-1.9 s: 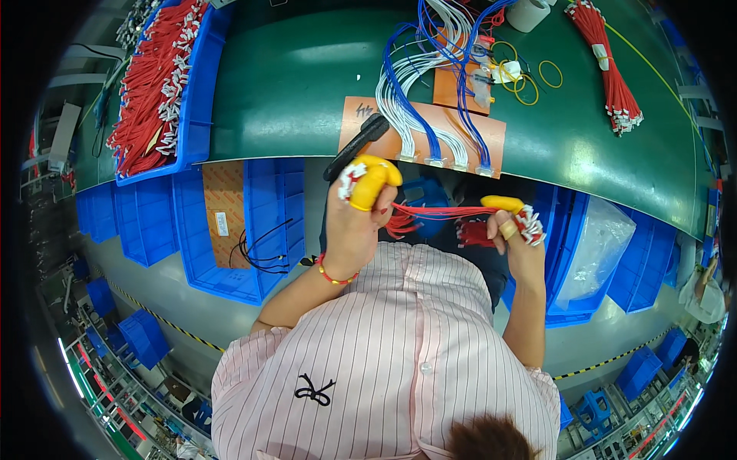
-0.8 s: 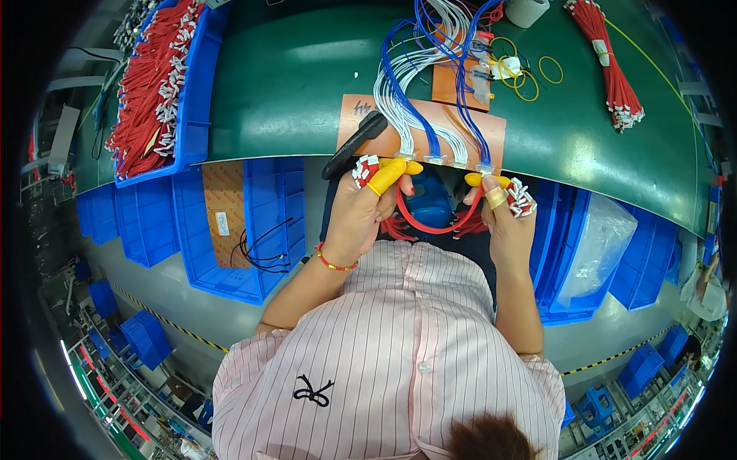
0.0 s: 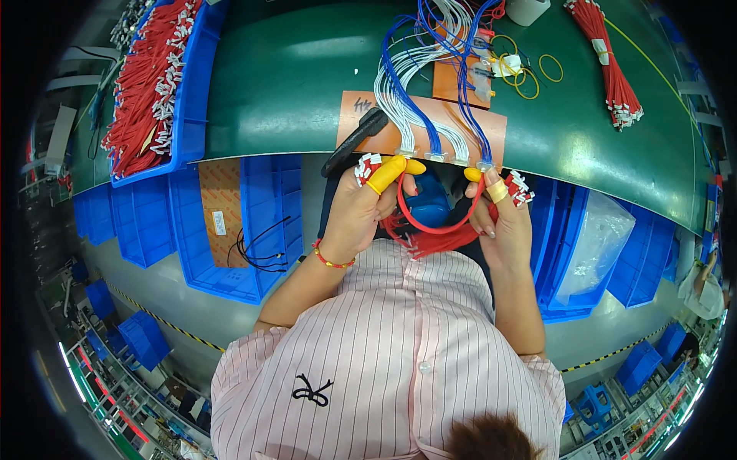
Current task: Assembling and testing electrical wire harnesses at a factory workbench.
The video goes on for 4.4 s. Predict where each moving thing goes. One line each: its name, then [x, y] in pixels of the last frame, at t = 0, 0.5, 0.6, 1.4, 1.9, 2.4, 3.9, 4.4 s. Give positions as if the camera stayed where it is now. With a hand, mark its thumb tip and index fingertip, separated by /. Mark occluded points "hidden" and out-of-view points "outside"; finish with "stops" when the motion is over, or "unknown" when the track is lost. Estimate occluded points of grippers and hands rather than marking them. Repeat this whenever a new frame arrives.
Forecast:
bunch of red wires with white connectors: [367, 170] [380, 168] [380, 169] [377, 179] [379, 174] [378, 170] [430, 217] [353, 188]
bunch of red wires with white connectors: [516, 191] [513, 192] [517, 193] [516, 199] [519, 192] [519, 210] [475, 217] [500, 233]
left hand: [393, 167]/[413, 168] [399, 162]/[424, 172] [401, 162]/[424, 172] [398, 175]/[415, 187] [399, 176]/[419, 179] [398, 165]/[418, 174] [461, 224]/[465, 190] [384, 173]/[412, 178]
right hand: [498, 173]/[482, 180] [487, 178]/[486, 198] [488, 177]/[485, 196] [484, 180]/[481, 194] [492, 175]/[489, 194] [482, 205]/[488, 199] [458, 220]/[476, 175] [469, 228]/[465, 213]

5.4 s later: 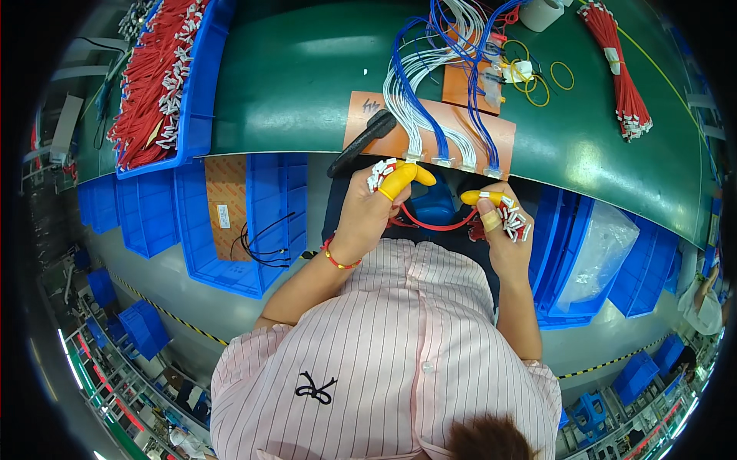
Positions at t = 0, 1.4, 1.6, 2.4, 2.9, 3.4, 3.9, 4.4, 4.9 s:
bunch of red wires with white connectors: [381, 176] [376, 172] [387, 169] [440, 218] [440, 225] [409, 204] [427, 220] [408, 206] [386, 186]
bunch of red wires with white connectors: [512, 221] [521, 197] [525, 210] [515, 230] [499, 238] [517, 223] [475, 237] [491, 240] [546, 230]
left hand: [405, 172]/[415, 181] [398, 167]/[420, 177] [409, 164]/[431, 173] [463, 236]/[469, 212] [470, 247]/[472, 225] [452, 218]/[449, 194] [452, 235]/[456, 219] [443, 205]/[450, 195] [405, 180]/[423, 185]
right hand: [482, 199]/[476, 200] [498, 180]/[482, 184] [501, 188]/[492, 194] [477, 214]/[498, 188] [458, 221]/[500, 187] [468, 215]/[504, 177] [458, 223]/[478, 186] [453, 223]/[459, 210] [518, 229]/[511, 216]

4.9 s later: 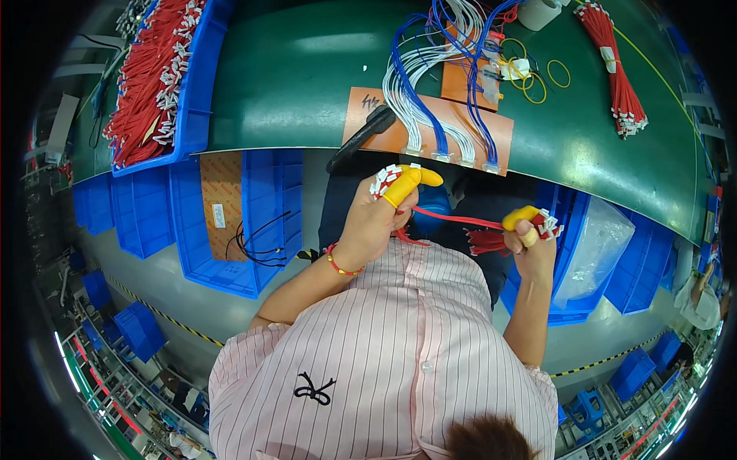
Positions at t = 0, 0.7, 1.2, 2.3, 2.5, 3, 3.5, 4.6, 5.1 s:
bunch of red wires with white connectors: [385, 182] [377, 169] [370, 173] [393, 195] [429, 224] [367, 191] [378, 179] [372, 167] [376, 172]
bunch of red wires with white connectors: [544, 225] [520, 202] [523, 194] [510, 226] [480, 234] [489, 250] [544, 218] [526, 195] [526, 196]
left hand: [404, 176]/[421, 180] [400, 165]/[417, 168] [390, 170]/[410, 188] [426, 197]/[435, 201] [460, 231]/[468, 212] [398, 183]/[417, 190] [405, 179]/[411, 171] [395, 164]/[413, 167] [395, 165]/[418, 173]
right hand: [516, 224]/[509, 212] [488, 183]/[478, 185] [495, 176]/[490, 191] [478, 203]/[477, 198] [459, 216]/[487, 180] [461, 235]/[460, 212] [518, 217]/[507, 203] [492, 180]/[488, 179] [497, 176]/[500, 202]

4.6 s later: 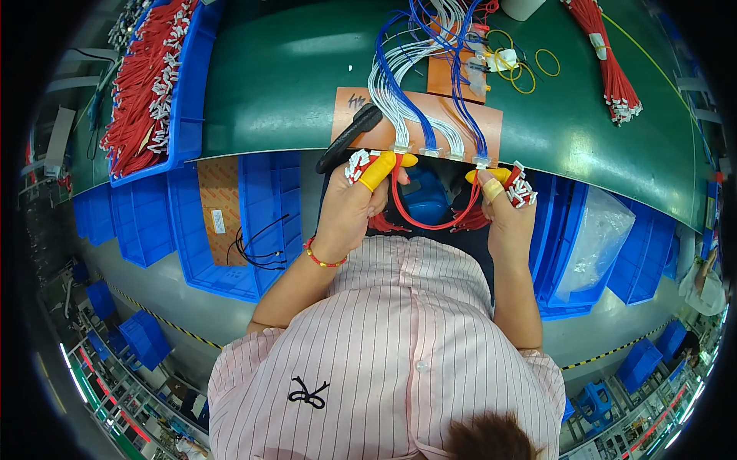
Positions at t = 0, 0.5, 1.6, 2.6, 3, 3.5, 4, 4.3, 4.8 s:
bunch of red wires with white connectors: [362, 167] [367, 171] [408, 205] [368, 171] [365, 168] [353, 177] [377, 165] [376, 162] [421, 211]
bunch of red wires with white connectors: [519, 187] [519, 188] [459, 221] [514, 210] [516, 197] [518, 191] [528, 208] [509, 190] [467, 232]
left hand: [384, 162]/[403, 165] [385, 164]/[408, 170] [441, 201]/[449, 183] [394, 164]/[408, 173] [391, 159]/[411, 169] [376, 173]/[400, 173] [394, 155]/[422, 165] [396, 156]/[419, 171] [455, 218]/[462, 205]
right hand: [484, 173]/[481, 173] [489, 170]/[493, 196] [448, 204]/[457, 183] [480, 200]/[474, 195] [483, 179]/[475, 177] [486, 173]/[482, 184] [509, 179]/[497, 207] [479, 173]/[475, 193] [445, 228]/[469, 172]

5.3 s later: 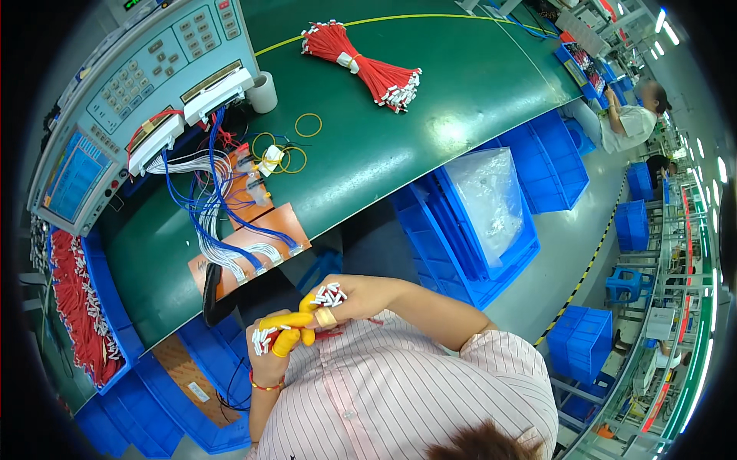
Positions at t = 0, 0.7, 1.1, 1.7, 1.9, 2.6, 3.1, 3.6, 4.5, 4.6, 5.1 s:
bunch of red wires with white connectors: [264, 339] [232, 320] [246, 308] [235, 306] [233, 306] [231, 314] [231, 301] [283, 327] [261, 311] [252, 313] [243, 308]
bunch of red wires with white connectors: [329, 296] [369, 241] [347, 266] [351, 254] [347, 254] [336, 250] [327, 257] [322, 311] [319, 313] [316, 316] [387, 246]
left hand: [289, 327]/[293, 310] [247, 308]/[251, 299] [257, 293]/[266, 289] [250, 292]/[255, 288] [248, 291]/[255, 284] [238, 297]/[255, 289] [242, 286]/[257, 285] [308, 319]/[300, 300] [270, 295]/[274, 285] [261, 300]/[269, 289] [250, 294]/[264, 291]
right hand: [312, 325]/[314, 328] [346, 259]/[322, 256] [312, 276]/[313, 276] [315, 257]/[313, 255] [312, 258]/[311, 256] [310, 254]/[316, 270] [299, 261]/[296, 270] [312, 313]/[301, 275] [301, 304]/[297, 290] [297, 303]/[291, 290] [358, 258]/[350, 254]

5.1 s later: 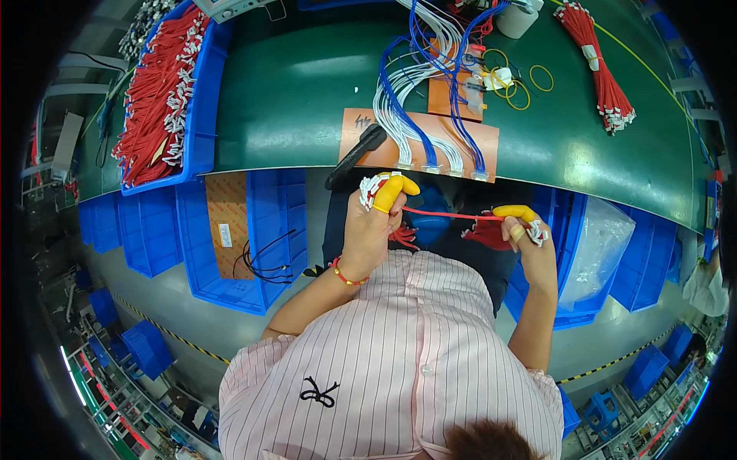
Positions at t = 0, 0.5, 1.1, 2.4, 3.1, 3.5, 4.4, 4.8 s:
bunch of red wires with white connectors: [372, 191] [374, 187] [367, 187] [380, 180] [416, 221] [394, 209] [372, 192] [369, 185]
bunch of red wires with white connectors: [537, 231] [516, 220] [513, 207] [508, 206] [467, 233] [488, 235] [539, 218] [519, 213]
left hand: [393, 183]/[407, 189] [397, 179]/[408, 184] [390, 182]/[405, 186] [398, 173]/[412, 187] [448, 223]/[454, 209] [427, 203]/[435, 200] [399, 186]/[405, 185] [398, 181]/[407, 179]
right hand: [507, 221]/[499, 213] [482, 208]/[476, 203] [478, 189]/[478, 191] [483, 192]/[477, 207] [451, 229]/[465, 191] [454, 221]/[450, 218] [520, 212]/[505, 205] [487, 196]/[482, 200]

